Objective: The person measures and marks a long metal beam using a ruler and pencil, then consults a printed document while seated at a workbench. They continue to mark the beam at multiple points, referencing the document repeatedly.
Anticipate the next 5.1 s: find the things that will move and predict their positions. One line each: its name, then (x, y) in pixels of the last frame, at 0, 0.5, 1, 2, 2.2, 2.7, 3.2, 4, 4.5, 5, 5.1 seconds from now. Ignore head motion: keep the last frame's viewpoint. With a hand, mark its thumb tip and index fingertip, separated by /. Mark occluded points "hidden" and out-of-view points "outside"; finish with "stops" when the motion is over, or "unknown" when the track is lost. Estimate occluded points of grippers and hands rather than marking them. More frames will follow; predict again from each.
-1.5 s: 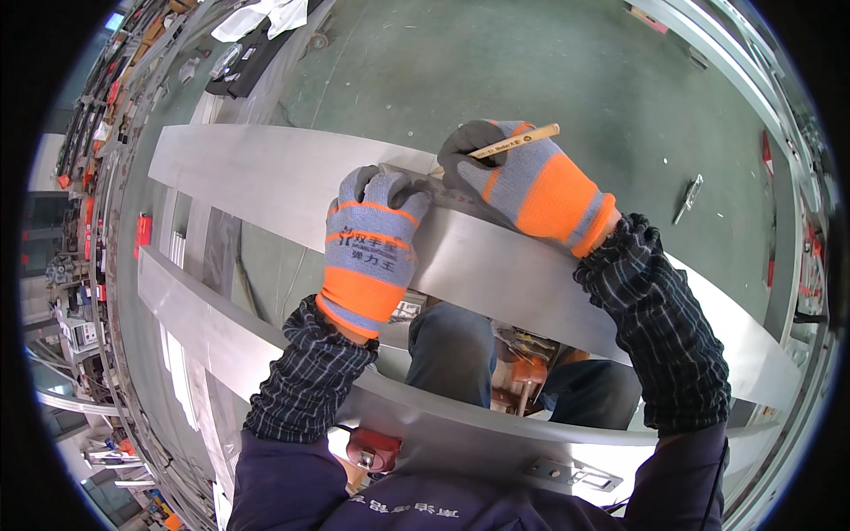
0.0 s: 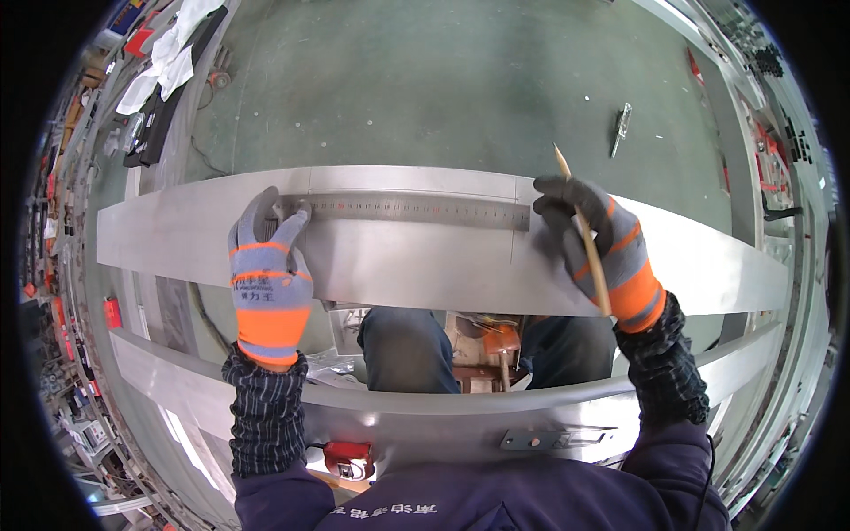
steel L-shaped square ruler: (398, 207) (394, 240) (384, 235) (377, 235) (377, 234) (391, 234) (396, 237) (380, 233) (349, 232) (358, 232) (375, 231)
wooden pencil: (586, 236) (565, 269) (566, 270) (572, 267) (572, 268) (564, 268) (563, 269) (537, 215) (379, 172) (410, 171) (462, 173)
left hand: (280, 253)/(302, 210) (279, 287)/(298, 248) (280, 285)/(299, 239) (283, 280)/(302, 239) (284, 279)/(302, 239) (278, 279)/(299, 237) (280, 281)/(302, 239) (285, 281)/(302, 239) (296, 276)/(309, 238) (292, 278)/(306, 238) (288, 279)/(304, 237)
right hand: (556, 219)/(546, 190) (530, 266)/(538, 230) (540, 252)/(538, 227) (545, 257)/(539, 228) (546, 257)/(540, 229) (535, 257)/(534, 227) (532, 261)/(532, 227) (497, 206)/(462, 181) (355, 206)/(346, 191) (367, 214)/(375, 191) (423, 212)/(419, 188)

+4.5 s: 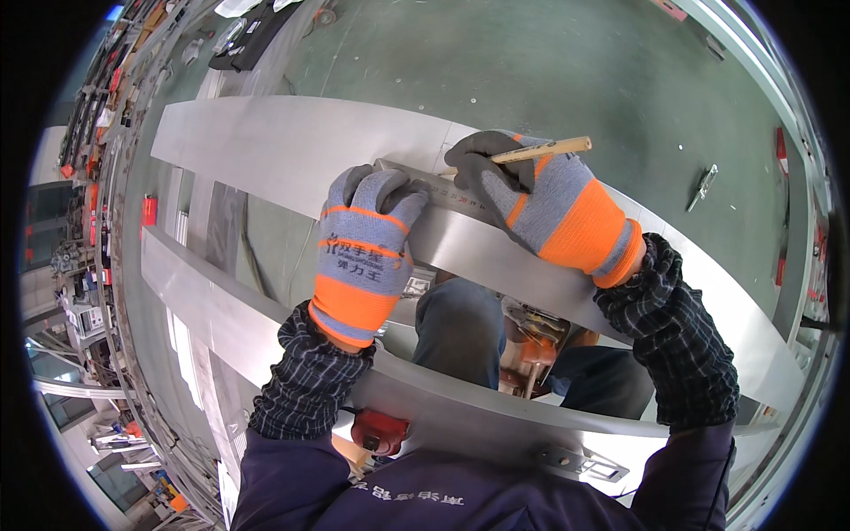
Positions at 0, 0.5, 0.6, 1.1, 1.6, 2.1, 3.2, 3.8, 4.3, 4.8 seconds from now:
steel L-shaped square ruler: (465, 202) (477, 205) (494, 211) (508, 218) (501, 214) (444, 305) (398, 407) (335, 355) (335, 380) (307, 376)
wooden pencil: (521, 154) (558, 166) (604, 187) (694, 263) (745, 262) (706, 246) (643, 433) (636, 431) (635, 430) (640, 463)
long aluminium beam: (485, 232) (485, 232) (485, 232) (485, 232) (485, 232) (521, 208) (468, 305) (487, 334) (496, 335) (448, 336)
red tape measure: (380, 433) (380, 433) (380, 433) (380, 433) (380, 433) (380, 433) (380, 433) (380, 433) (380, 433) (390, 452)
left hand: (390, 228)/(421, 193) (387, 228)/(420, 192) (383, 229)/(418, 191) (377, 223)/(413, 188) (377, 219)/(399, 152) (326, 312)/(310, 238) (301, 400)/(304, 341) (261, 381)/(252, 341) (343, 416)/(309, 379) (403, 450)/(387, 420)
right hand: (487, 179)/(477, 160) (506, 192)/(512, 171) (559, 210)/(556, 185) (657, 268)/(645, 249) (719, 237)/(712, 209) (681, 263)/(680, 237) (614, 429)/(637, 417) (618, 426)/(631, 416) (613, 424)/(628, 414) (621, 450)/(643, 441)

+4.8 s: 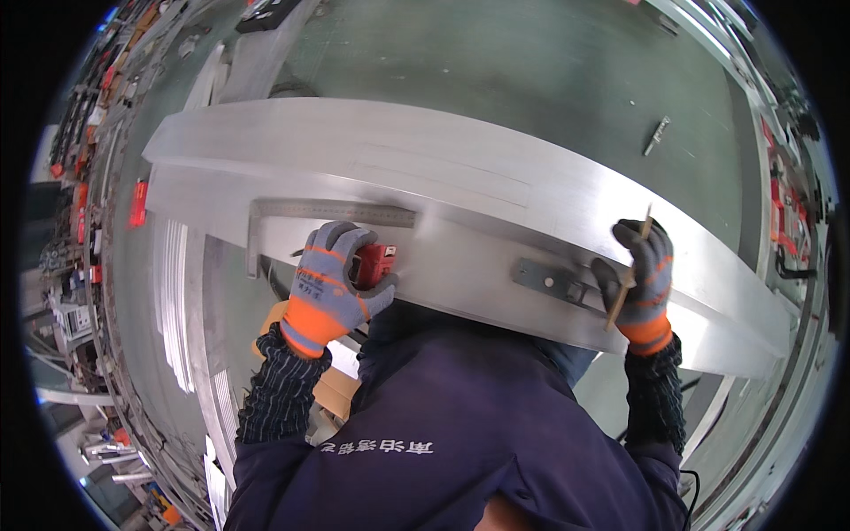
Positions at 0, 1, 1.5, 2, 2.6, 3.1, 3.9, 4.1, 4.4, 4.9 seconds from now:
wooden pencil: (628, 272) (454, 111) (427, 110) (427, 107) (427, 107) (440, 153) (609, 266) (683, 290) (696, 299) (711, 269)
long aluminium beam: (452, 170) (452, 170) (452, 170) (452, 170) (452, 170) (452, 170) (452, 170) (452, 170) (550, 196) (558, 183)
red tape measure: (373, 265) (338, 225) (336, 220) (332, 215) (332, 215) (374, 235) (456, 274) stops
left hand: (386, 282)/(371, 233) (350, 207)/(349, 199) (342, 203)/(348, 194) (350, 196)/(344, 199) (353, 199)/(345, 198) (298, 232)/(304, 229) (360, 223)/(328, 166) (318, 195)/(315, 135) (303, 174)/(313, 129) (308, 135)/(312, 103)
right hand: (605, 269)/(618, 235) (453, 118)/(426, 103) (432, 109)/(402, 103) (423, 108)/(394, 105) (418, 105)/(392, 105) (422, 160)/(397, 137) (572, 271)/(598, 223) (646, 293)/(684, 253) (680, 286)/(698, 272) (698, 253)/(705, 241)

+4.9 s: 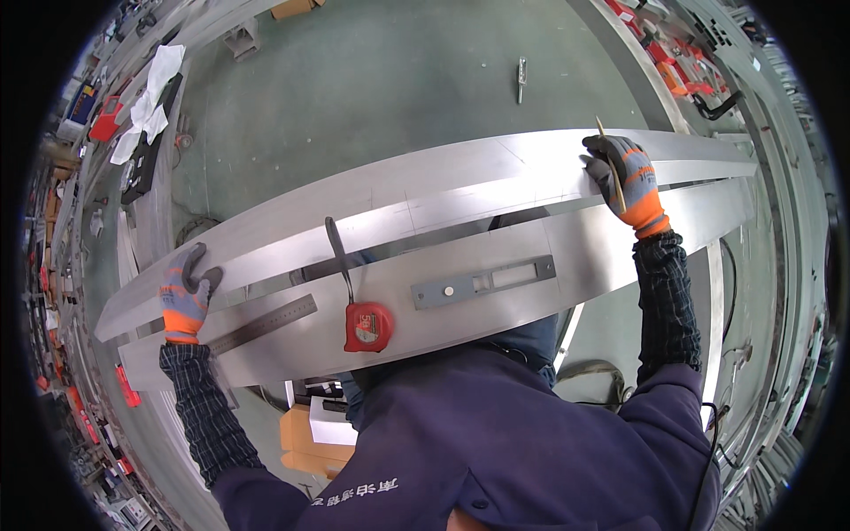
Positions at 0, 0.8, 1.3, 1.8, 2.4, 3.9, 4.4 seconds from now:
wooden pencil: (612, 167) (591, 88) (591, 79) (583, 78) (588, 80) (623, 166) (622, 154)
long aluminium beam: (418, 192) (400, 144) (403, 134) (398, 136) (398, 141) (432, 201) (399, 202)
left hand: (211, 275)/(200, 248) (178, 200)/(176, 181) (175, 197)/(181, 168) (172, 197)/(177, 167) (172, 194)/(170, 175) (176, 273)/(173, 258) (178, 261)/(179, 250)
right hand: (589, 163)/(590, 147) (571, 72)/(570, 69) (568, 63)/(571, 61) (567, 61)/(572, 56) (569, 65)/(569, 63) (612, 146)/(606, 137) (614, 136)/(605, 126)

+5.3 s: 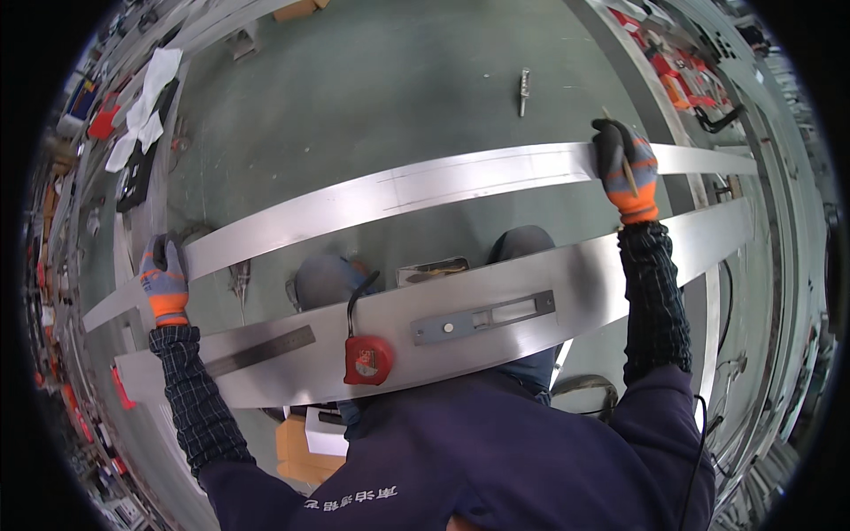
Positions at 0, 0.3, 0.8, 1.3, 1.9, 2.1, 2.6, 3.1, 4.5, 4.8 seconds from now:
wooden pencil: (624, 162) (618, 139) (624, 121) (623, 126) (621, 132) (623, 134) (627, 138) (631, 140) hidden hidden
long aluminium beam: (418, 185) (427, 168) (345, 180) (307, 176) (403, 169) (403, 169) (415, 167) (394, 170) (288, 186) (288, 186)
left hand: (170, 241)/(170, 235) (176, 219)/(170, 214) (176, 240)/(159, 226) (190, 396)/(179, 387) (223, 319)/(186, 294) (244, 268)/(202, 221) (257, 235)/(221, 187) (262, 231)/(223, 183) (372, 420)/(375, 424) (387, 406)/(385, 409)
right hand: (608, 136)/(600, 126) (597, 116)/(589, 112) (603, 102)/(590, 90) (610, 107)/(601, 89) (606, 111)/(600, 100) (607, 113)/(600, 103) (614, 115)/(604, 105) (617, 114)/(608, 103) (620, 77)/(609, 69) (616, 81)/(610, 69)

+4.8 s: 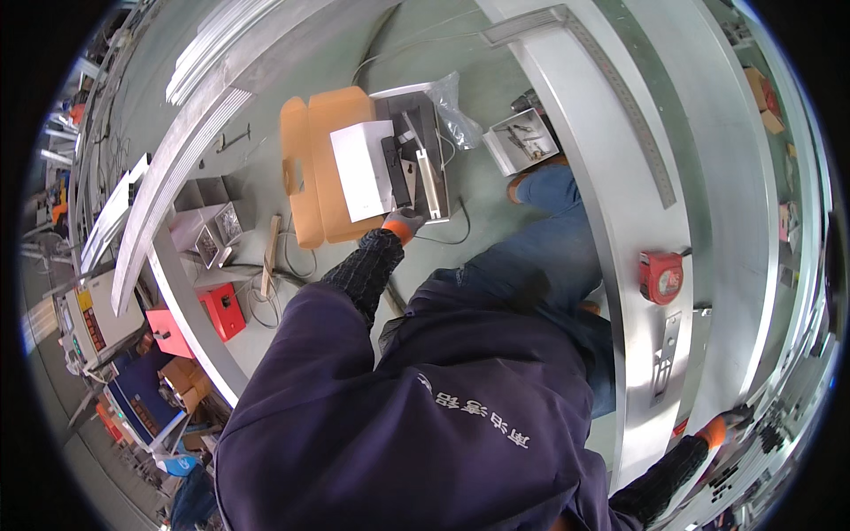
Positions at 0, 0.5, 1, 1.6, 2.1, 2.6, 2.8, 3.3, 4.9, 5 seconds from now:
wooden pencil: hidden (691, 349) (689, 357) (691, 356) (687, 349) (686, 339) (685, 332) (707, 386) (742, 384) (743, 385)
white printed paper sheet: (363, 170) (357, 173) (363, 167) (365, 167) (349, 139) (338, 90) (337, 60) (660, 26) (766, 309) (765, 308)
left hand: (421, 218)/(410, 214) (387, 214)/(373, 215) (378, 201)/(378, 211) (385, 220)/(383, 206) (342, 179)/(329, 174) (311, 162)/(305, 155) (317, 154)/(308, 139) (543, 115)/(545, 82) (692, 282)/(702, 270) (698, 277)/(702, 264)
right hand: (749, 406)/(752, 400) (691, 332)/(705, 314) (689, 330)/(701, 317) (690, 331)/(701, 318) (689, 325)/(700, 310) (685, 323)/(697, 305) (685, 323)/(697, 303) (714, 366)/(734, 360) (750, 363)/(763, 366) (750, 363)/(763, 367)

